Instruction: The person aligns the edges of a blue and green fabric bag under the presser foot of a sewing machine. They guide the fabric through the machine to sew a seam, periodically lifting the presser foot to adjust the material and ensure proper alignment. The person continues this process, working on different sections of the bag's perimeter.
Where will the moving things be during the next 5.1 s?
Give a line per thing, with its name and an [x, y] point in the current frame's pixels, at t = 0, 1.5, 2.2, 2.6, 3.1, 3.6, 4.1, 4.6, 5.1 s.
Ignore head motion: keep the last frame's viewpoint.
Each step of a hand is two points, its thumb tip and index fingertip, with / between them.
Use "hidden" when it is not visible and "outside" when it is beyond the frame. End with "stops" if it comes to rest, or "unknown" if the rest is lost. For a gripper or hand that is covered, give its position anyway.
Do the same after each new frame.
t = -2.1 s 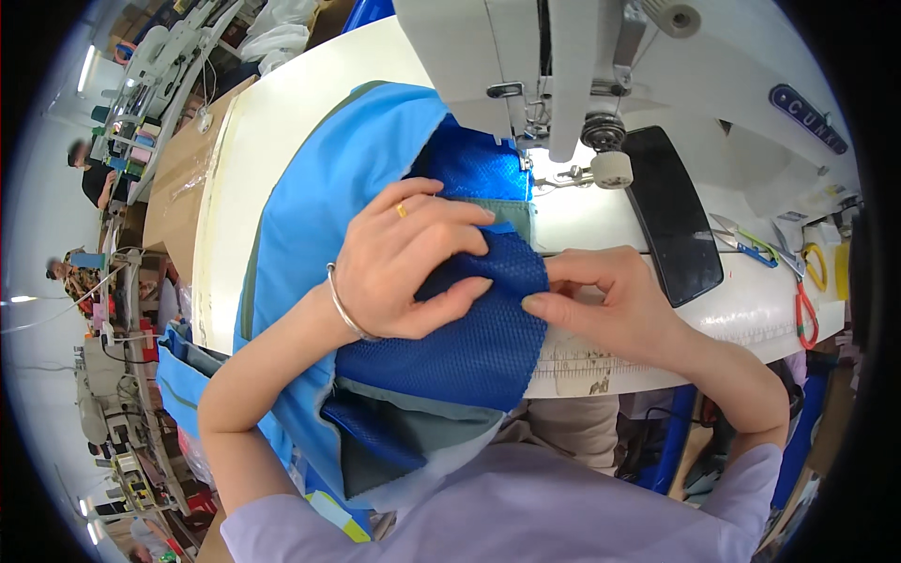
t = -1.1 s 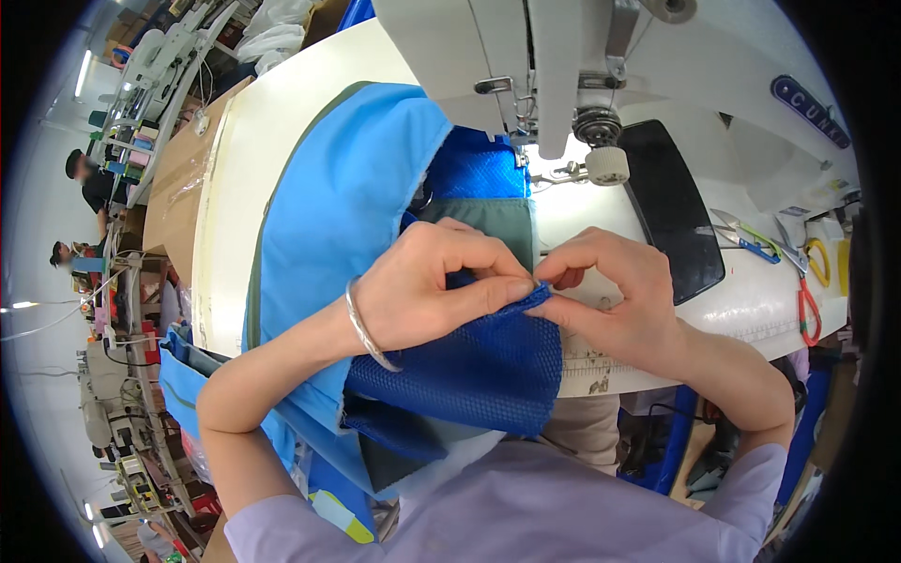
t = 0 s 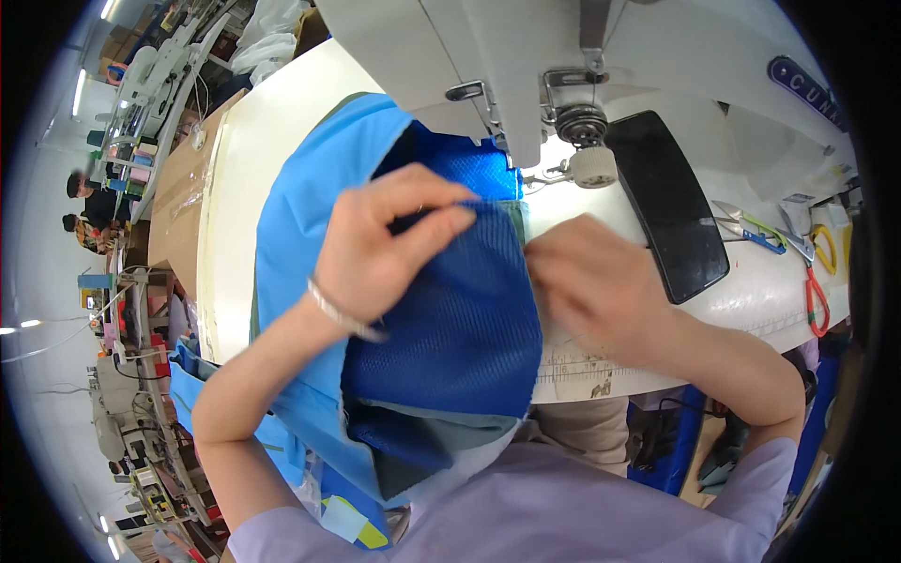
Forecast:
left hand: [462, 225]/[467, 210] [495, 206]/[501, 196] [478, 223]/[496, 200] [486, 225]/[497, 205] [503, 192]/[507, 193] [485, 219]/[503, 199] [484, 202]/[503, 179] [481, 190]/[504, 166] [477, 185]/[507, 159]
right hand: [545, 297]/[538, 288] [526, 319]/[505, 280] [533, 318]/[509, 286] [544, 315]/[519, 290] [550, 312]/[507, 271] [548, 317]/[507, 272] [555, 290]/[507, 249] [552, 274]/[510, 238] [623, 145]/[623, 132]

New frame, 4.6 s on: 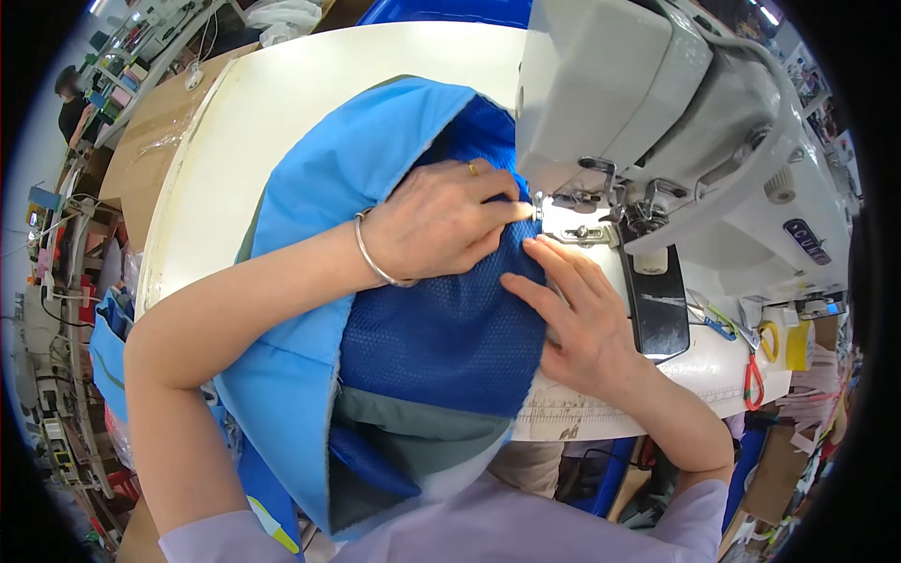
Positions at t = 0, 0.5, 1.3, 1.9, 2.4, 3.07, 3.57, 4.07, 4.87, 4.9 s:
blue and green fabric bag: [373, 303] [380, 300] [378, 302] [372, 328] [361, 352] [380, 346] [382, 333] [371, 319] [365, 303] [364, 303]
left hand: [491, 227]/[522, 212] [489, 221]/[526, 206] [487, 205]/[517, 191] [343, 299]/[386, 266] [470, 286]/[514, 292] [464, 290]/[462, 285] [455, 285]/[442, 288] [459, 295]/[446, 299] [441, 314]/[496, 295] [441, 313]/[497, 295]
right hand: [536, 320]/[513, 280] [633, 226]/[636, 215] [611, 287]/[612, 277] [466, 468]/[458, 455] [373, 508]/[368, 500] [483, 418]/[497, 386] [509, 351]/[511, 322] [502, 350]/[503, 333] [502, 372]/[496, 348] [502, 371]/[496, 347]

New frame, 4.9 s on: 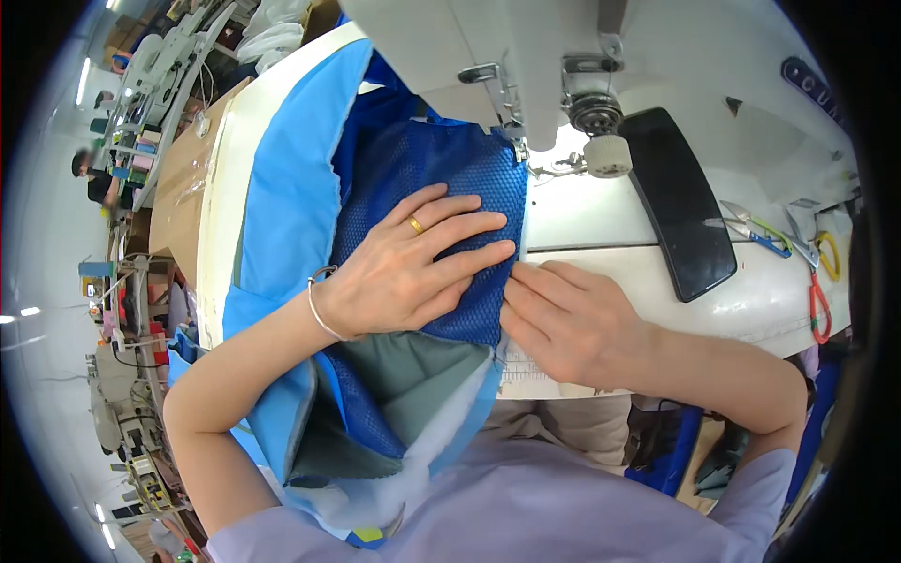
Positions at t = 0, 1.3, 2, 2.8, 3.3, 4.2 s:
blue and green fabric bag: [377, 281] [405, 298] [381, 283] [369, 235] [352, 262] [192, 379]
left hand: [457, 277]/[507, 248] [469, 217]/[508, 191] [457, 298]/[519, 282] [366, 106]/[389, 79] [240, 190]/[288, 180] [103, 384]/[86, 311]
right hand: [531, 327]/[516, 303] [547, 341]/[551, 324] [543, 323]/[542, 304] [561, 284]/[542, 260] [480, 293]/[478, 265] [455, 494]/[460, 445]

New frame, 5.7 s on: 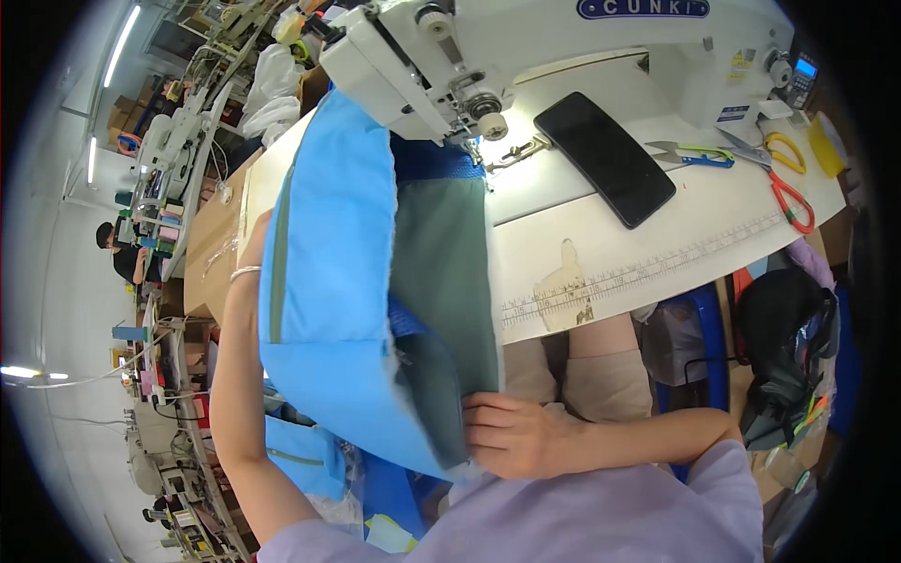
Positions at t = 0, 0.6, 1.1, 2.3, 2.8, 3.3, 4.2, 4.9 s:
blue and green fabric bag: [377, 289] [398, 297] [404, 295] [403, 276] [401, 273] [401, 263] stops
left hand: [298, 202]/[312, 203] [458, 217]/[447, 195] [441, 222]/[435, 225] [464, 234]/[456, 229] [466, 231]/[467, 222] [473, 223]/[486, 199] [458, 209]/[480, 182] [456, 208]/[481, 181]
right hand: [480, 456]/[470, 447] [476, 463]/[474, 456] [503, 278]/[503, 266] [512, 261]/[504, 241] [509, 270]/[497, 251] [520, 280]/[499, 244] [518, 270]/[495, 228] [520, 260]/[492, 216]

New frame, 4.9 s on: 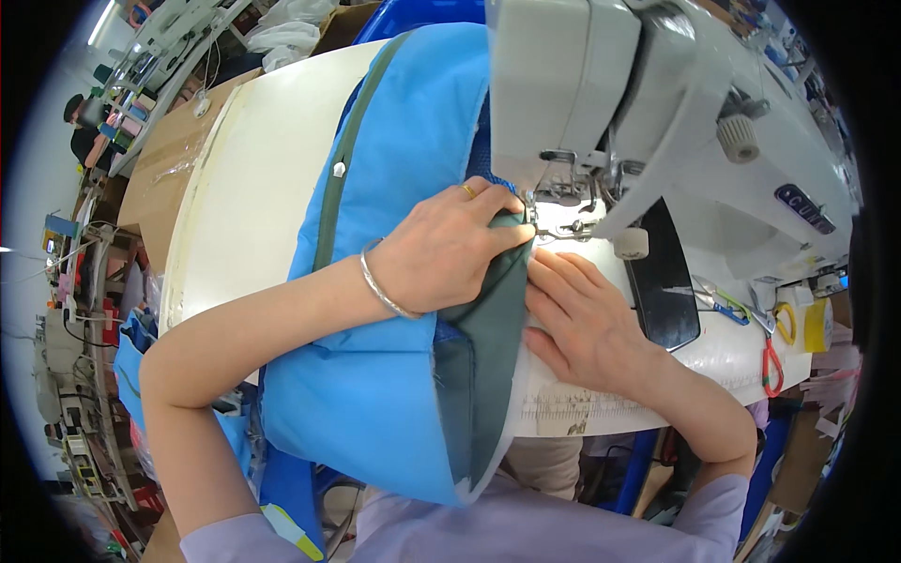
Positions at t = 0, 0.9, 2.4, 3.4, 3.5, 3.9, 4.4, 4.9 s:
blue and green fabric bag: [397, 281] [397, 299] [360, 337] [401, 373] [396, 370] [396, 357] [394, 335] [387, 326]
left hand: [483, 249]/[525, 233] [466, 298]/[516, 278] [167, 373]/[161, 343] [486, 259]/[526, 271] [484, 255]/[514, 266] [453, 417]/[461, 412] [438, 326]/[503, 306] [434, 315]/[490, 278]
right hand: [529, 334]/[523, 279] [526, 360]/[524, 328] [435, 492]/[429, 475] outside/[417, 557] outside/[411, 555] outside/[422, 551] [434, 530]/[432, 520] [439, 553]/[436, 543]

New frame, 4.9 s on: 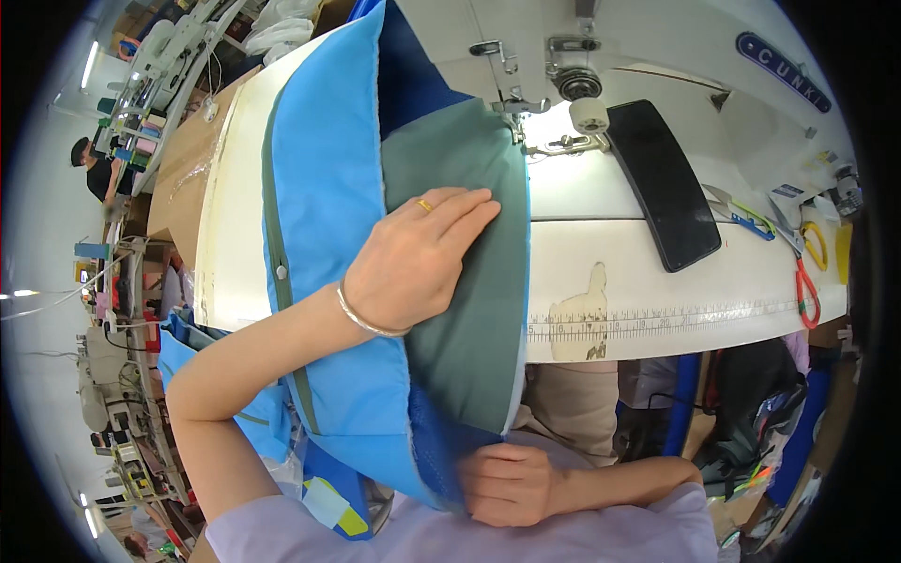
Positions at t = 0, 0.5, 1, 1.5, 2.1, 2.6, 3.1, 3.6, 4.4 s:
blue and green fabric bag: [394, 260] [394, 261] [392, 232] [396, 247] [390, 251] [401, 251] [394, 261] [387, 257] [401, 223]
left hand: [442, 249]/[490, 204] [466, 257]/[515, 227] [463, 193]/[508, 179] [292, 201]/[308, 214] [194, 154]/[199, 131] [466, 297]/[519, 270] [504, 294]/[508, 294] [470, 323]/[508, 292] [477, 247]/[516, 223]
right hand: [464, 504]/[461, 493] [472, 483]/[465, 473] [473, 464]/[480, 442] [455, 465]/[449, 429] [502, 415]/[508, 378] [461, 428]/[453, 419] [459, 446]/[472, 447] [461, 447]/[469, 444] [488, 385]/[476, 383]

